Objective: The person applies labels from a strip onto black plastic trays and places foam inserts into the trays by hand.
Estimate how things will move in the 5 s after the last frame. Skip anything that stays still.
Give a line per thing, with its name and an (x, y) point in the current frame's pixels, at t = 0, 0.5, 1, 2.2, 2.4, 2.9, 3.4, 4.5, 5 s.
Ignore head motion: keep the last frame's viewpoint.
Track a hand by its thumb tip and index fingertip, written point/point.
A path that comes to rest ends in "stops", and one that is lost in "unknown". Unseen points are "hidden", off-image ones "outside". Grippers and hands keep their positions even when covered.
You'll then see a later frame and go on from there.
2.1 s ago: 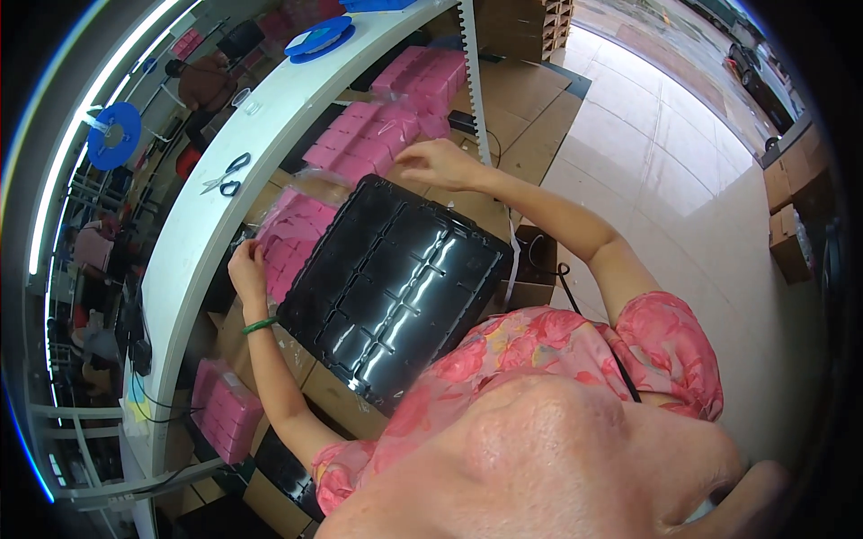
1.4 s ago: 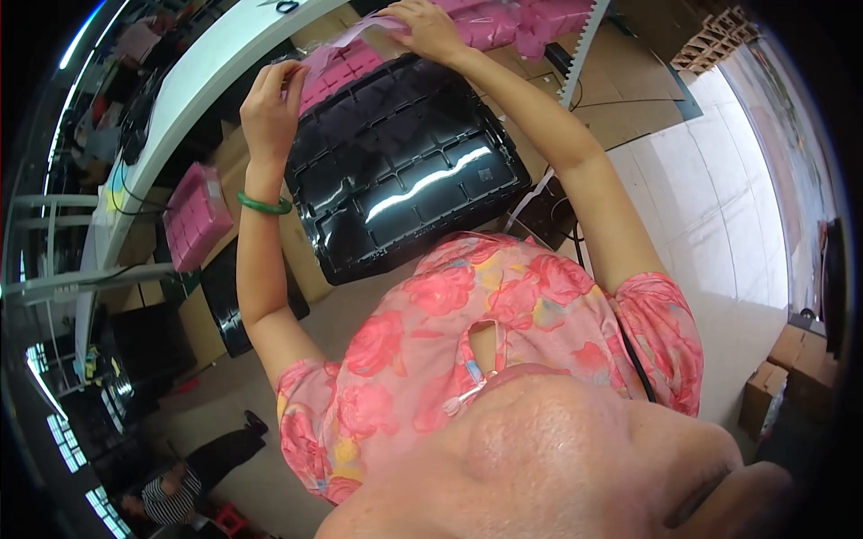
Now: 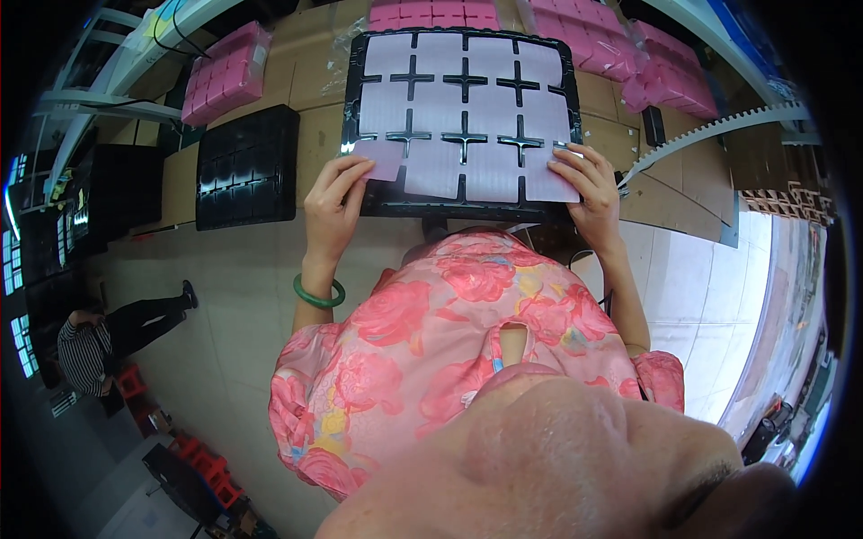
black plastic tray: (462, 124) (462, 124) (462, 124) (462, 124) (462, 124) (462, 124) (462, 124) (442, 129) (196, 253)
pink slotted foam sheet: (464, 116) (467, 135) (467, 135) (467, 135) (467, 135) (467, 135) (467, 135) (439, 137) (178, 418)
left hand: (362, 178)/(369, 164) (344, 183)/(359, 148) (379, 56)/(340, 42) (372, 192)/(319, 147) (376, 168)/(319, 135) (380, 184)/(335, 136) (372, 181)/(324, 145) (331, 156)/(328, 150) (102, 328)/(75, 299)
right hand: (572, 186)/(557, 165) (600, 186)/(581, 165) (537, 52)/(573, 31) (547, 191)/(573, 117) (532, 185)/(549, 109) (543, 197)/(547, 119) (564, 172)/(579, 105) (563, 150)/(588, 97) (593, 149)/(610, 106)

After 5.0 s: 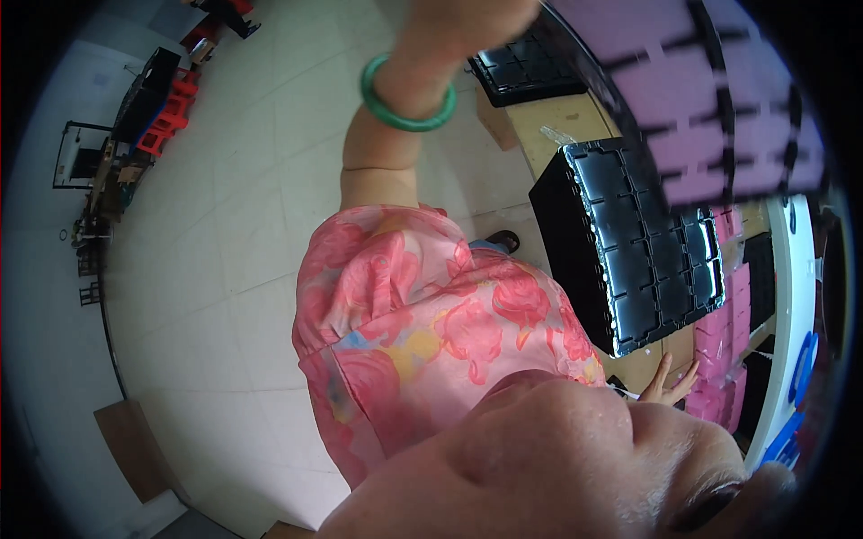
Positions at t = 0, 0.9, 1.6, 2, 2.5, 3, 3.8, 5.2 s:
black plastic tray: (701, 101) (514, 47) (533, 55) stops
long white notched label strip: (710, 425) (710, 425) hidden hidden (679, 468) (669, 448) (673, 448) (669, 471)
left hand: outside (503, 101)/(515, 93) (532, 138)/(532, 117) (494, 152)/(493, 141) (604, 397)/(643, 374) (577, 370)/(585, 364) (577, 353)/(576, 354) (578, 374)/(576, 374)
right hand: (669, 356)/(698, 359) (644, 413)/(664, 422) (672, 418)/(680, 424) (665, 410)/(674, 404) (640, 409)/(646, 390) (590, 375)/(598, 354) (595, 364)/(594, 360) (647, 370)/(648, 367)

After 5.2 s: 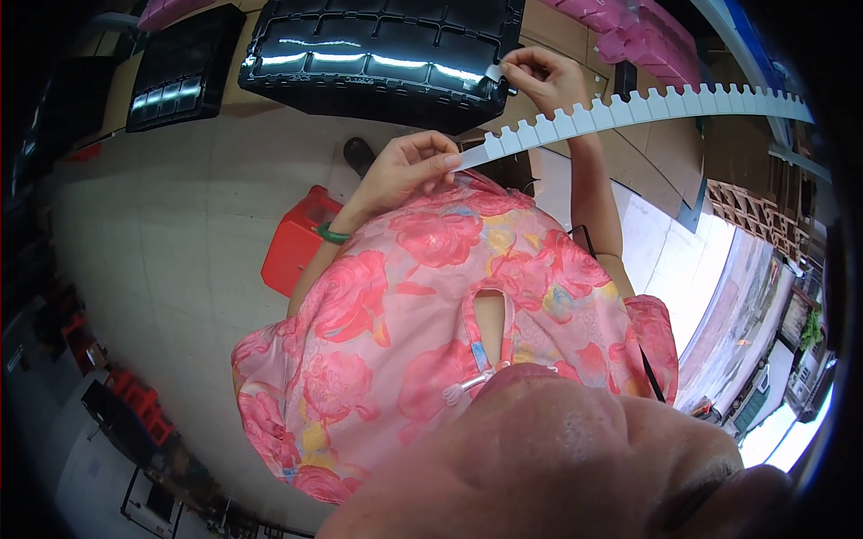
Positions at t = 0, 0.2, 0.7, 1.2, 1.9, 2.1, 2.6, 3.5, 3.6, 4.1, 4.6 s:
long white notched label strip: (623, 112) (613, 91) (599, 96) (584, 88) (634, 115) (621, 108) (619, 103) (613, 99) (607, 95) (619, 112) (629, 120)
small white label: (494, 73) (542, 150) hidden hidden hidden hidden hidden hidden hidden hidden hidden
small white label: hidden hidden (460, 137) (374, 58) (400, 48) (402, 45) (376, 56) (379, 50) (378, 63) stops
left hand: (454, 162)/(459, 161) (436, 152)/(442, 147) (421, 149)/(426, 154) (374, 150)/(376, 157) (430, 151)/(431, 157) (423, 149)/(422, 155) (424, 149)/(425, 154) (418, 143)/(419, 149) (416, 141)/(420, 145) (421, 152)/(421, 155) (431, 158)/(428, 162)
right hand: (507, 74)/(507, 70) (547, 138)/(541, 133) (461, 126)/(444, 128) (374, 55)/(374, 50) (396, 48)/(396, 42) (397, 44)/(401, 40) (371, 54)/(372, 48) (380, 45)/(384, 40) (409, 42)/(412, 37) (585, 147)/(575, 139) (521, 103)/(514, 103)

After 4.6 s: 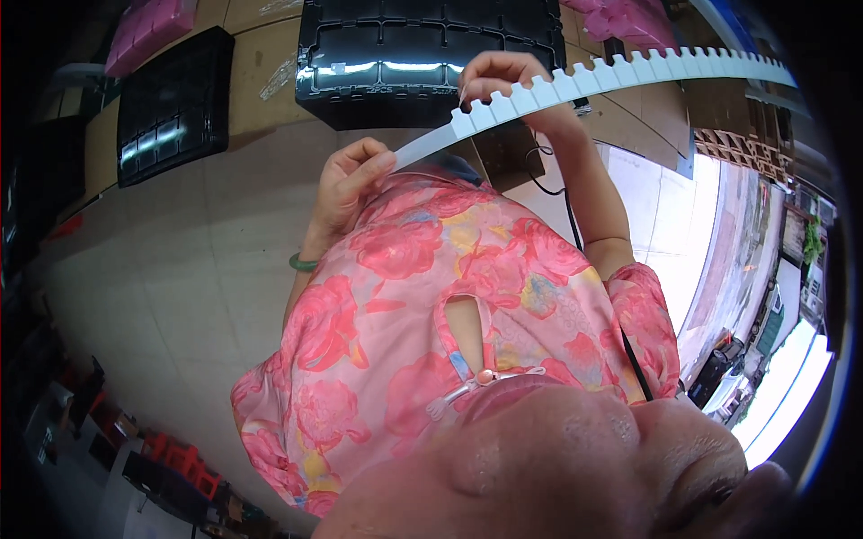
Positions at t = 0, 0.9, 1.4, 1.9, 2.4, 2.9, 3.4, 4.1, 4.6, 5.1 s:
long white notched label strip: (593, 81) (619, 73) (570, 71) (588, 63) (626, 72) (624, 61) (625, 59) (641, 78) (632, 76) (630, 72)
small white label: (464, 110) outside outside outside outside outside outside outside outside outside
left hand: (389, 160)/(388, 164) (374, 153)/(376, 159) (393, 150)/(395, 157) (381, 165)/(386, 170) (381, 170)/(379, 178) (376, 168)/(375, 176) (377, 166)/(376, 174) (388, 166)/(388, 173) stops
right hand: (474, 83)/(467, 85) outside outside outside outside outside outside outside outside outside

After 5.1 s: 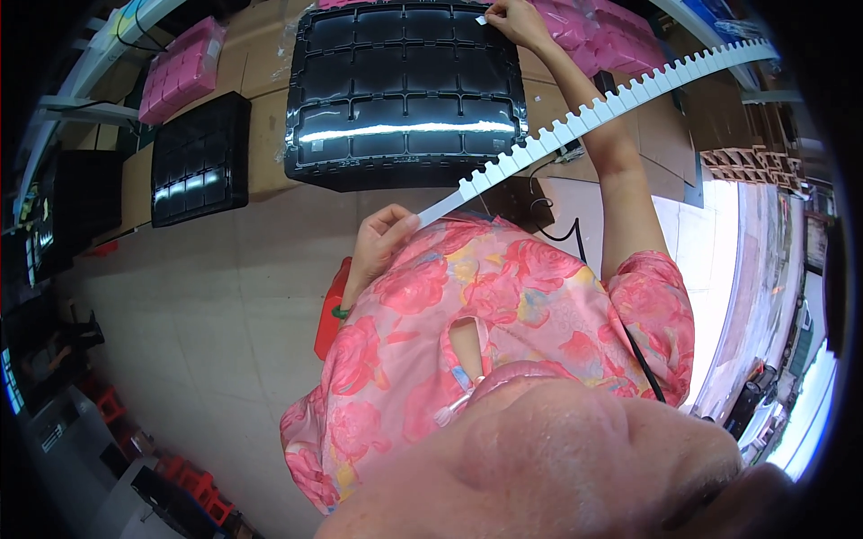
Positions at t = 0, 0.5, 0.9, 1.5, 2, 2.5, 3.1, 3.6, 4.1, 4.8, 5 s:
long white notched label strip: (596, 115) (598, 115) (579, 110) (552, 120) (537, 99) (574, 106) (563, 94) (558, 92) (554, 103) (536, 75) (542, 78)
small white label: hidden hidden hidden (426, 179) (370, 152) (357, 17) (355, 17) (345, 19) (328, 26) hidden hidden
left hand: (414, 221)/(414, 226) (415, 217)/(415, 223) (403, 216)/(402, 223) (381, 214)/(383, 221) (335, 227)/(336, 237) (374, 224)/(371, 232) (369, 219)/(367, 226) (365, 219)/(364, 224) (362, 222)/(362, 226) (352, 199)/(347, 207) (350, 202)/(345, 211)
right hand: (486, 16)/(489, 17) (481, 15)/(482, 15) (582, 109)/(578, 107) (438, 187)/(425, 185) (403, 145)/(400, 141) (369, 15)/(375, 12) outside/(370, 1) (356, 14)/(363, 14) (340, 17)/(346, 11) (327, 20)/(326, 16) (316, 27)/(315, 25)

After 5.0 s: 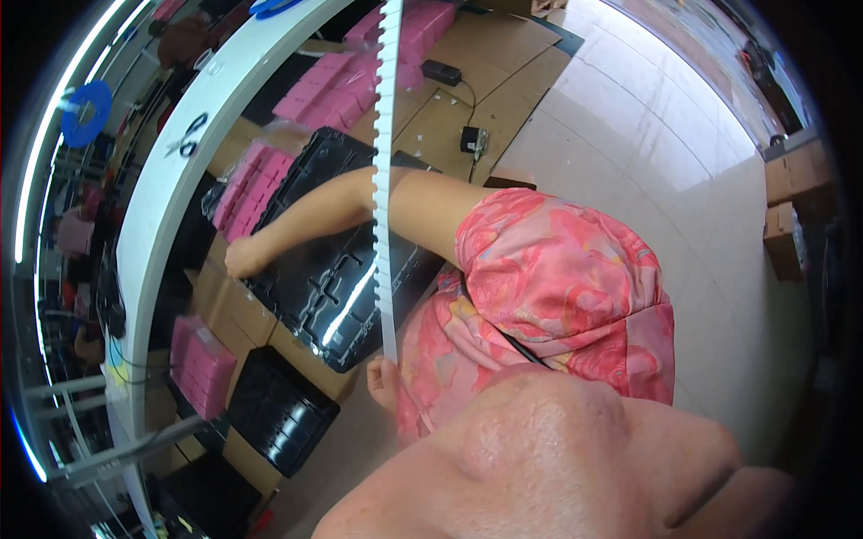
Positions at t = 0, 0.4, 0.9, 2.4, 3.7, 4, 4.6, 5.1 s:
pink slotted foam sheet: hidden (249, 195) (249, 195) (249, 195) (250, 188) (234, 179) (298, 232) (310, 244)
long white notched label strip: (383, 155) (421, 136) (442, 136) (427, 32) stops
left hand: (385, 353)/(388, 361) (398, 351)/(403, 356) (409, 351)/(412, 349) (264, 272)/(248, 257) (226, 244)/(227, 243) (215, 243)/(210, 238) (307, 319)/(302, 307) (327, 332)/(321, 320)
right hand: (244, 269)/(242, 267) (259, 252)/(256, 248) (279, 202)/(281, 201) (317, 174)/(303, 173) (281, 151)/(281, 153) (292, 127)/(282, 122) (413, 167)/(402, 170) (436, 182)/(423, 183)

